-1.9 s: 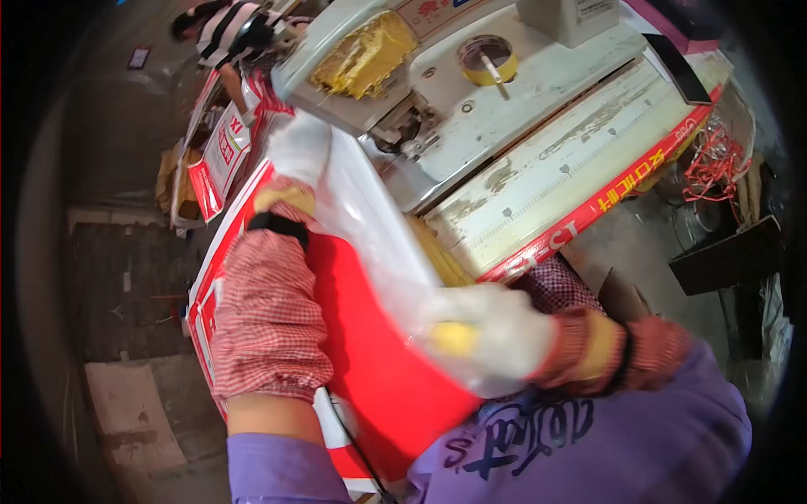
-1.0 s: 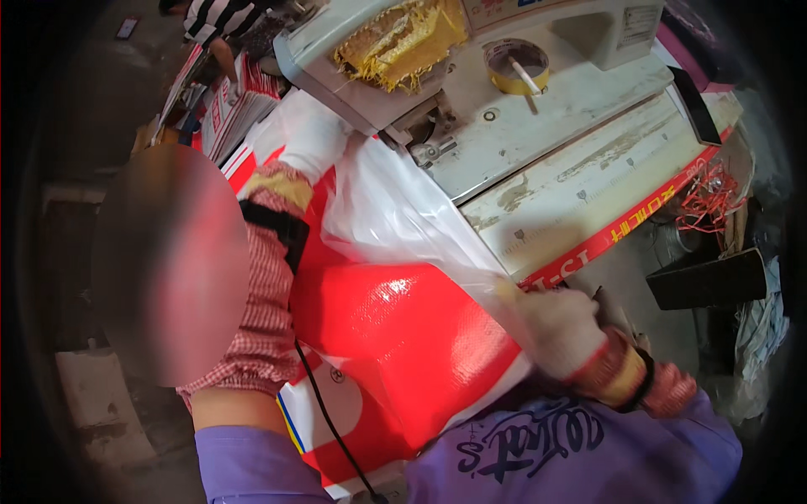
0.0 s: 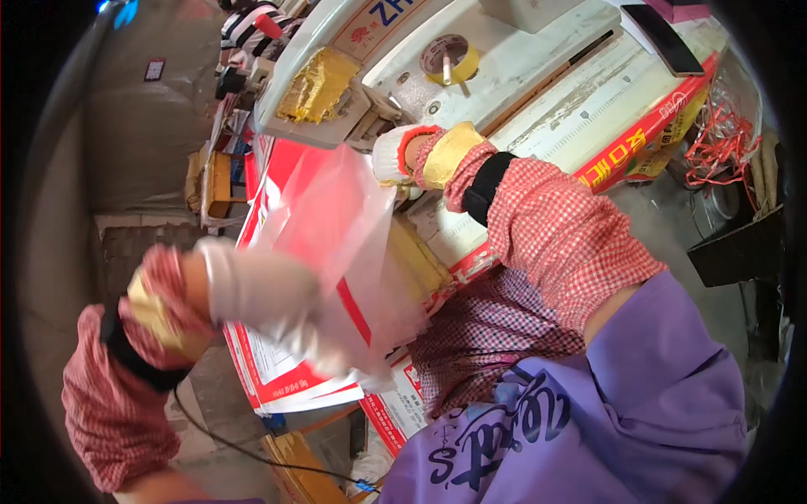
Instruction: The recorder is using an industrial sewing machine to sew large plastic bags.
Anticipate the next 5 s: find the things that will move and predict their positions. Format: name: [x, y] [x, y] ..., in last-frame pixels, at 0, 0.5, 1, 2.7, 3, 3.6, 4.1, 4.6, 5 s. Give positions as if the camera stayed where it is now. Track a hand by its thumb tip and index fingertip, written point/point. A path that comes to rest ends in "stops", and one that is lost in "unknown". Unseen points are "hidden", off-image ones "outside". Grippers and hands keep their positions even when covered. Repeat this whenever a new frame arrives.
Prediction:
red and white LUXI plastic bag with clear liner: [315, 233] [311, 249] [290, 252] [258, 209] [239, 207] [249, 298] [250, 336] [291, 332] [307, 375]
left hand: [314, 359]/[304, 334] [413, 399]/[400, 390] [247, 270]/[239, 265] [390, 239]/[388, 235] [338, 175]/[338, 179] [234, 390]/[232, 373] [290, 369]/[287, 361] [290, 405]/[299, 404] [364, 468]/[373, 451]
right hand: [387, 179]/[389, 169] [417, 242]/[418, 223] [366, 195]/[369, 187] [379, 188]/[375, 181] [354, 216]/[354, 180] [262, 388]/[295, 389] [218, 240]/[189, 222] [381, 221]/[377, 213] [352, 242]/[350, 252]

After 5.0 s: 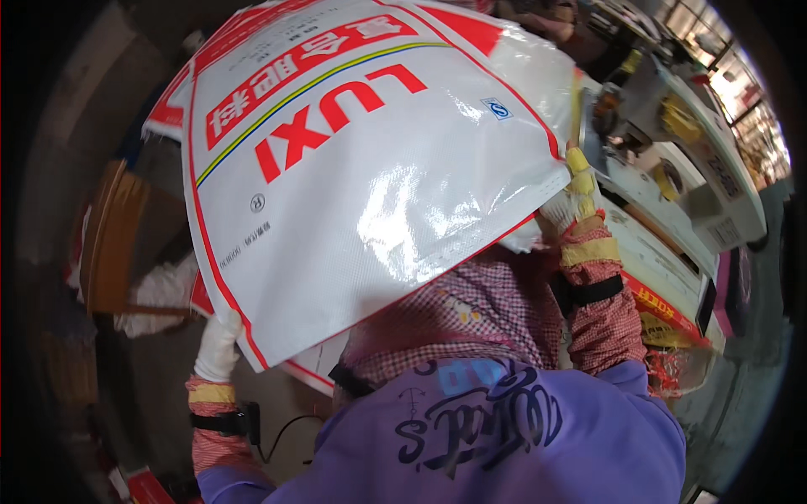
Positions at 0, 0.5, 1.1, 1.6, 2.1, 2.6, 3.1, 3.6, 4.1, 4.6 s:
red and white LUXI plastic bag with clear liner: [347, 145] [216, 285] [282, 286] [299, 284] stops
red and white LUXI plastic bag with clear liner: [473, 34] [473, 34] [473, 34] [473, 34] [337, 80] [368, 75] [348, 71] [375, 48] [348, 107] [346, 121]
left hand: [231, 311]/[248, 297] [276, 405]/[278, 403] [326, 382]/[328, 383] [333, 383]/[327, 382] [368, 205]/[358, 175] [449, 215]/[452, 192] [406, 100]/[407, 93] [382, 163]/[395, 171] [485, 1]/outside outside
right hand: [563, 147]/[530, 141] [339, 213]/[336, 223] [390, 226]/[387, 234] [417, 217]/[404, 222] [425, 268]/[419, 262] [482, 122]/[465, 146] [434, 113]/[444, 122] [455, 32]/[450, 30] [431, 13]/outside [375, 71]/[374, 74]

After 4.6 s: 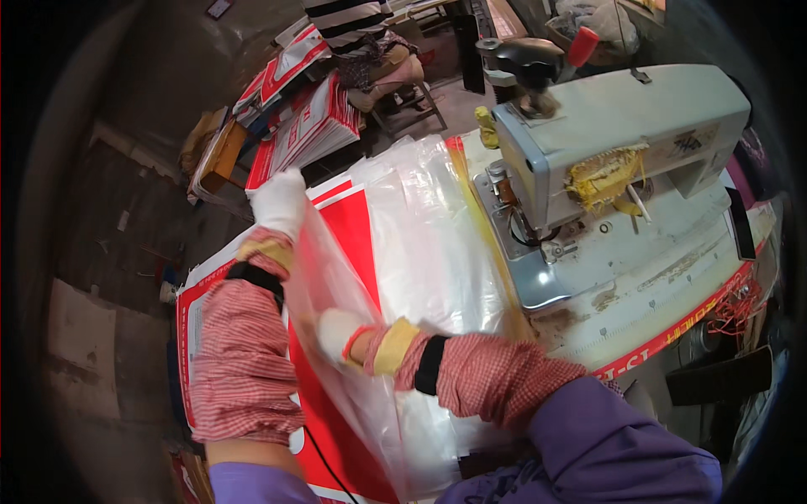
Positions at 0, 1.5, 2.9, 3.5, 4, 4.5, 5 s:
red and white LUXI plastic bag with clear liner: [330, 384] [357, 374] [408, 299] [370, 311] [360, 309] [369, 245] [349, 301]
left hand: [294, 181]/[294, 179] [364, 92]/[351, 99] [445, 119]/[443, 115] [648, 355]/[571, 368] outside [567, 479]/[563, 469] [565, 487]/[560, 479]
right hand: [311, 343]/[314, 338] [453, 417]/[439, 401] [572, 267]/[562, 246] [511, 276]/[504, 263] [530, 337]/[524, 331] [539, 312]/[543, 310] [523, 300]/[528, 274]

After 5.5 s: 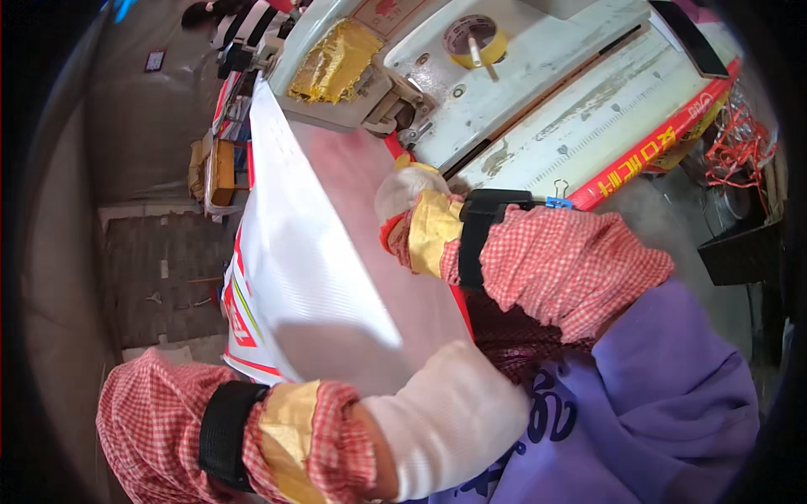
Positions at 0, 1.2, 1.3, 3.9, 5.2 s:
red and white LUXI plastic bag with clear liner: [322, 258] [222, 202] [224, 200] [378, 461] [424, 401]
left hand: [479, 417]/[476, 403] [357, 157]/[354, 160] [350, 158]/[349, 160] [478, 479]/[483, 476] [473, 438]/[477, 442]
right hand: [444, 219]/[439, 190] [379, 200]/[378, 170] [372, 203]/[370, 165] [395, 372]/[399, 365] [463, 322]/[461, 318]

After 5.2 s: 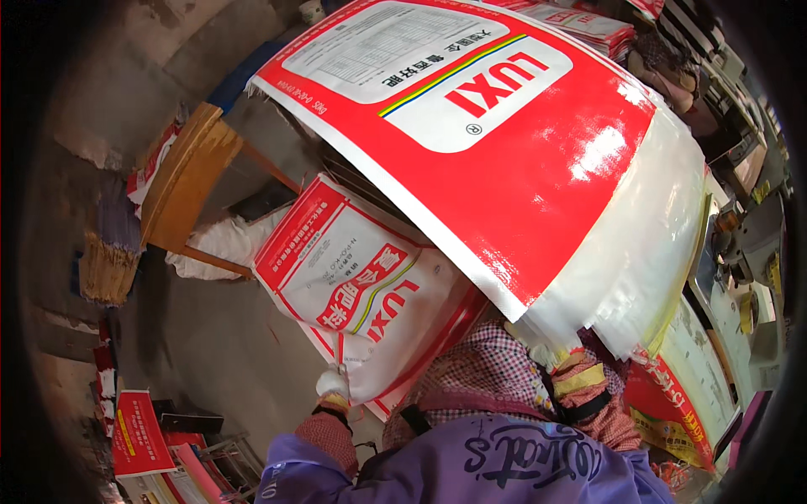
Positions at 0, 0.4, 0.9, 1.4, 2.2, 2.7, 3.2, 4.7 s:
red and white LUXI plastic bag with clear liner: [366, 290] [366, 292] [367, 294] [348, 300] [319, 296] stops
red and white LUXI plastic bag with clear liner: [485, 113] [485, 113] [485, 113] [485, 113] [552, 126] [540, 112] [536, 126] [523, 100]
left hand: [344, 363]/[337, 367] [341, 362]/[336, 369] [343, 358]/[343, 365] [353, 382]/[347, 379] [585, 221]/[575, 220] [582, 179]/[570, 184] [586, 257]/[576, 231] [556, 193]/[561, 184]
right hand: [523, 319]/[519, 312] [528, 318]/[523, 318] [547, 299]/[541, 307] [531, 321]/[517, 320] [617, 240]/[609, 236] [605, 260]/[598, 268] [638, 218]/[628, 216] [540, 187]/[532, 178]

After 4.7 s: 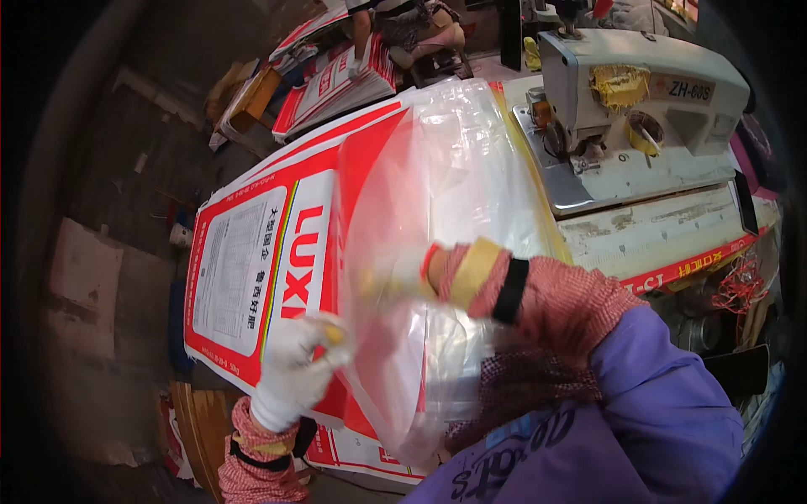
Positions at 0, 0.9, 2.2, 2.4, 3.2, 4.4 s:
red and white LUXI plastic bag with clear liner: [315, 258] [344, 305] [404, 245] [387, 257] [483, 303] [461, 235]
left hand: [347, 350]/[342, 344] [383, 125]/[384, 123] outside outside [516, 130]/[521, 121] [483, 78]/[480, 73]
right hand: [374, 306]/[368, 301] [350, 234]/[348, 223] [571, 261]/[582, 204] [533, 288]/[517, 258] [627, 343]/[615, 333] [544, 183]/[545, 186]

